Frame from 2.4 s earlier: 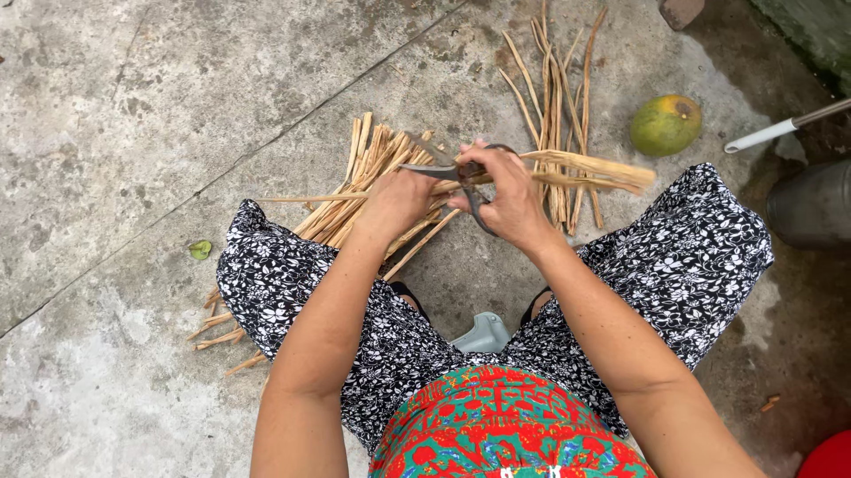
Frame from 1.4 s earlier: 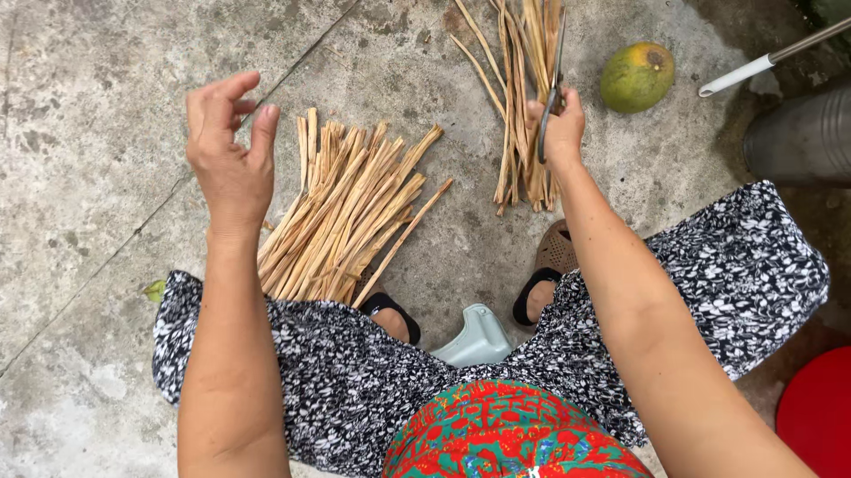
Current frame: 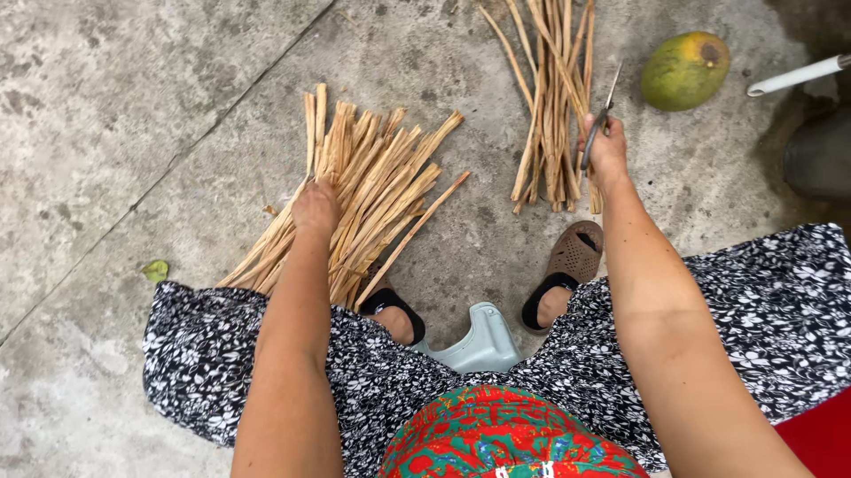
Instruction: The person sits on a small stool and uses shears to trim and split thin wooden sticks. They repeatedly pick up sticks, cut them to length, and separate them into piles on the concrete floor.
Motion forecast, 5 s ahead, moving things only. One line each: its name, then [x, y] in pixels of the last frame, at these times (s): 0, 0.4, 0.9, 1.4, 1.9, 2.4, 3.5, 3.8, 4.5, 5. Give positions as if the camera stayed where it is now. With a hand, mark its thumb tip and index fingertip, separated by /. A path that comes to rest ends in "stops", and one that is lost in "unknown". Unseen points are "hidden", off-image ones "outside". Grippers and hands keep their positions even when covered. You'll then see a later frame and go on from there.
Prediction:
metal shears: [601, 119] [593, 129] [609, 121] [597, 47] [583, 98] [500, 81] [542, 44] [550, 46] [467, 93] [456, 77]
pair of long dried tan sticks: hidden [295, 216] [284, 221] [318, 137] [319, 151] [323, 154] [146, 84] [128, 92] [147, 90] [156, 93]
left hand: [332, 185]/[322, 176] [334, 196]/[315, 190] [332, 185]/[316, 176] [358, 88]/[367, 95] [352, 136]/[365, 125] [353, 143]/[364, 145] [158, 79]/[156, 47] outside outside outside
right hand: [577, 95]/[592, 98] [575, 109]/[588, 116] [584, 112]/[613, 98] [570, 30]/[591, 15] [550, 127]/[550, 52] [494, 152]/[495, 65] [516, 70]/[521, 28] [527, 79]/[525, 46] [457, 113]/[447, 98] [442, 98]/[437, 81]

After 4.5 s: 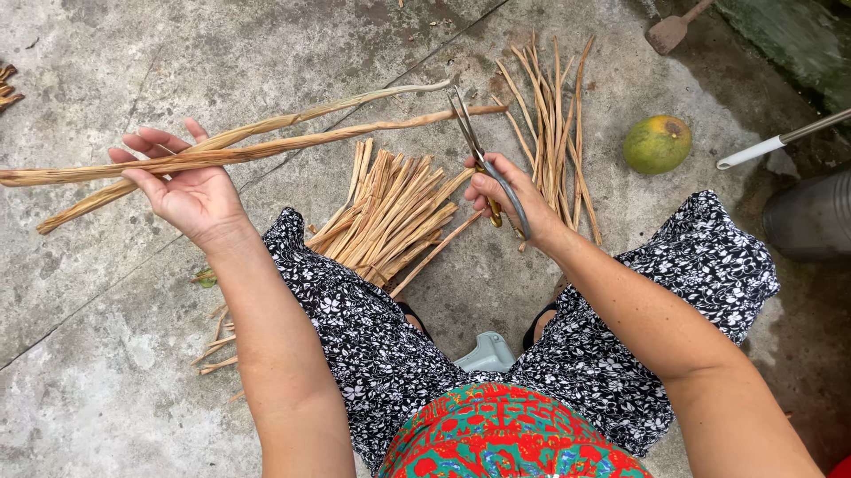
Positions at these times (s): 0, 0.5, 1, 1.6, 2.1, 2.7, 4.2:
metal shears: [484, 162] [476, 149] [508, 165] [493, 137] [537, 115] [473, 221] [589, 214]
pair of long dried tan sticks: [239, 146] [245, 149] [230, 149] [228, 157] [175, 152] [317, 180] hidden
left hand: [113, 167]/[96, 145] [129, 162]/[115, 140] [76, 194]/[62, 176] [84, 201]/[72, 183] [208, 158]/[198, 135] [441, 219]/[450, 211] [379, 236]/[371, 225]
right hand: [475, 175]/[468, 167] [463, 162]/[460, 153] [493, 169]/[486, 163] [483, 145]/[476, 143] [518, 122]/[516, 116] [457, 244]/[464, 214] [563, 219]/[598, 206]

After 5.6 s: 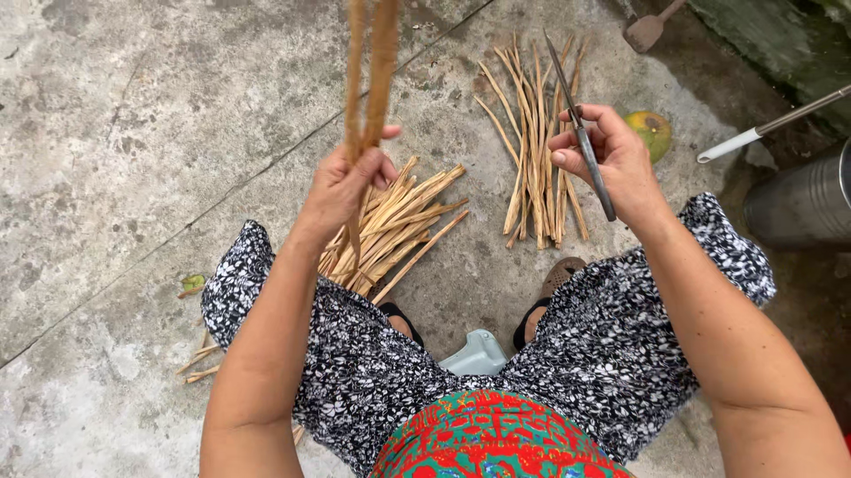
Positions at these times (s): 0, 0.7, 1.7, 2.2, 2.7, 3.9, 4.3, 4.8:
metal shears: [578, 127] [545, 161] [484, 131] [463, 147] [486, 133] [492, 214] [575, 172] [567, 181]
pair of dried tan sticks: [362, 153] [217, 152] [216, 154] [248, 152] [223, 157] [407, 172] [566, 135] hidden
left hand: [378, 149]/[396, 132] [98, 170]/[80, 150] [94, 187]/[78, 165] [128, 164]/[113, 144] [107, 169]/[92, 147] [458, 213]/[457, 187] [410, 193]/[406, 174] [367, 222]/[363, 209]
right hand: [556, 156]/[568, 118] [523, 178]/[525, 162] [469, 144]/[467, 142] [458, 159]/[447, 153] [469, 144]/[467, 145] [485, 229]/[487, 204] [554, 183]/[567, 169] [547, 185]/[564, 175]

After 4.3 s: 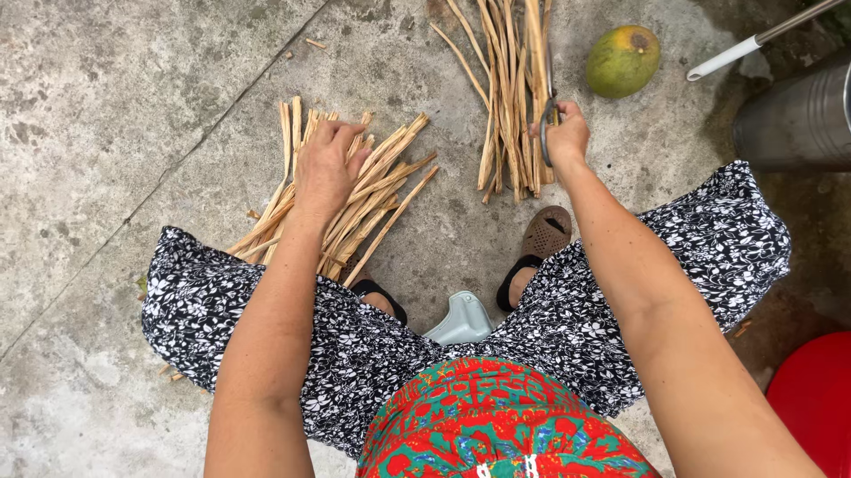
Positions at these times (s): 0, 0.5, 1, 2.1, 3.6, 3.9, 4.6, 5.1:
metal shears: [551, 104] [542, 113] [598, 90] [515, 93] [532, 77] [537, 75] [557, 66] [602, 36]
bunch of three dried tan sticks: hidden hidden hidden [382, 123] [477, 103] [453, 105] [464, 107] [522, 95]
left hand: [370, 151]/[362, 129] [329, 184]/[322, 169] [341, 205]/[336, 186] [384, 135]/[402, 129] [304, 118]/[307, 100] [389, 144]/[400, 130] [396, 145]/[406, 131] [347, 131]/[350, 139]
right hand: [529, 120]/[541, 101] [521, 120]/[539, 106] [561, 109]/[571, 80] [486, 104]/[492, 92] [479, 104]/[492, 71] [492, 88]/[493, 78] [508, 75]/[517, 71] [533, 60]/[555, 42]

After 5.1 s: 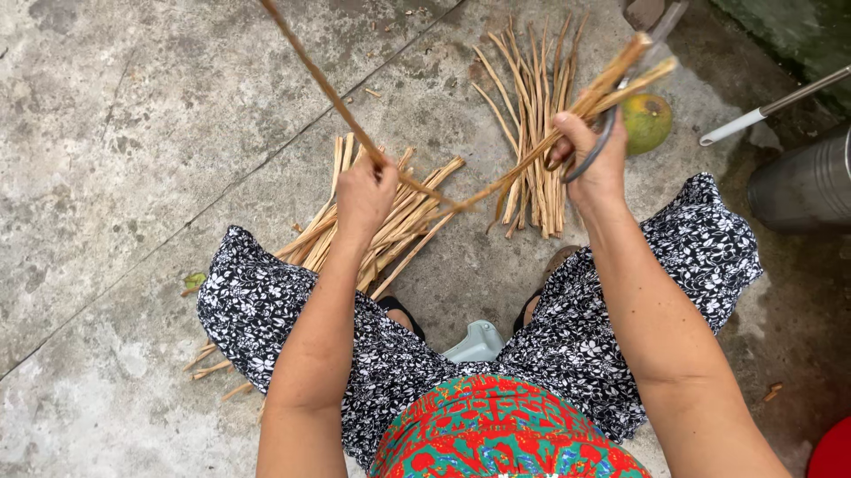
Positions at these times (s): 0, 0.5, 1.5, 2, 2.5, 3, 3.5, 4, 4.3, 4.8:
metal shears: [614, 100] [550, 114] [580, 106] [516, 154] [491, 128] [494, 111] [453, 154] [458, 141] [471, 144] [459, 137]
bunch of three dried tan sticks: [545, 143] [492, 161] [244, 117] [206, 127] [175, 155] [151, 168] [186, 156] stops
left hand: [391, 164]/[392, 172] [452, 223]/[442, 217] [268, 112]/[285, 113] [144, 141]/[164, 137] [100, 177]/[124, 171] [85, 190]/[108, 182] [150, 153]/[169, 146] [189, 147]/[206, 141] [146, 156]/[165, 150] [181, 148]/[199, 144]
right hand: [555, 115]/[575, 103] [502, 148]/[513, 120] [544, 113]/[547, 97] [494, 175]/[495, 155] [473, 143]/[470, 128] [470, 126]/[470, 124] [438, 172]/[437, 161] [443, 158]/[444, 158] [457, 147]/[454, 153] [445, 151]/[445, 155]

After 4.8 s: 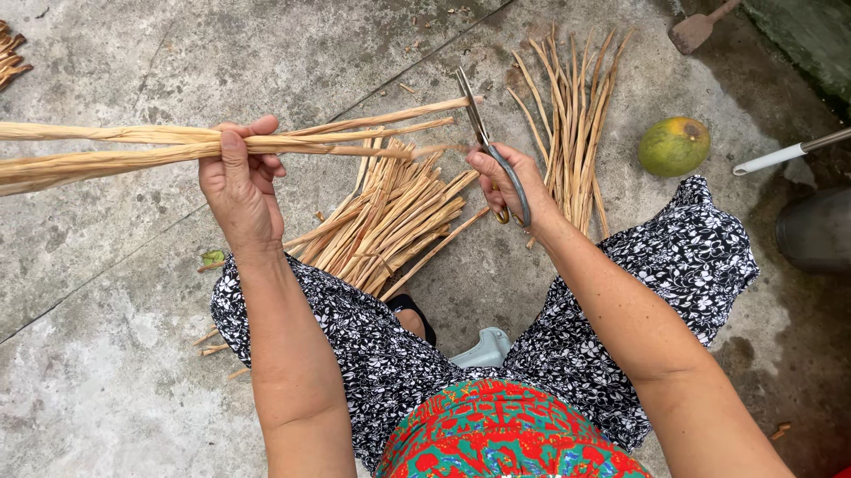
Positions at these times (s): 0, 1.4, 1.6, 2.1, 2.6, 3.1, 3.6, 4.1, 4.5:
metal shears: [485, 146] [481, 209] [508, 198] [587, 193] [600, 202] [584, 194] [577, 170] [600, 122] [623, 122]
bunch of three dried tan sticks: [233, 143] [368, 182] [379, 135] [571, 131] hidden hidden hidden hidden hidden
small bunch of thick dried tan sticks: hidden hidden hidden hidden hidden hidden hidden [396, 100] [372, 84]
left hand: [227, 134]/[243, 131] [447, 214]/[452, 188] [450, 194]/[465, 173] [398, 191]/[403, 181] [382, 212]/[377, 201] [377, 206]/[362, 194] [384, 198]/[376, 190] [397, 110]/[397, 108] [382, 101]/[385, 84]
right hand: [471, 158]/[469, 162] [465, 224]/[475, 198] [486, 199]/[499, 178] [571, 189]/[584, 183] [573, 198]/[603, 192] [556, 186]/[585, 168] [548, 170]/[573, 153] [572, 133]/[585, 109] [591, 144]/[598, 123]

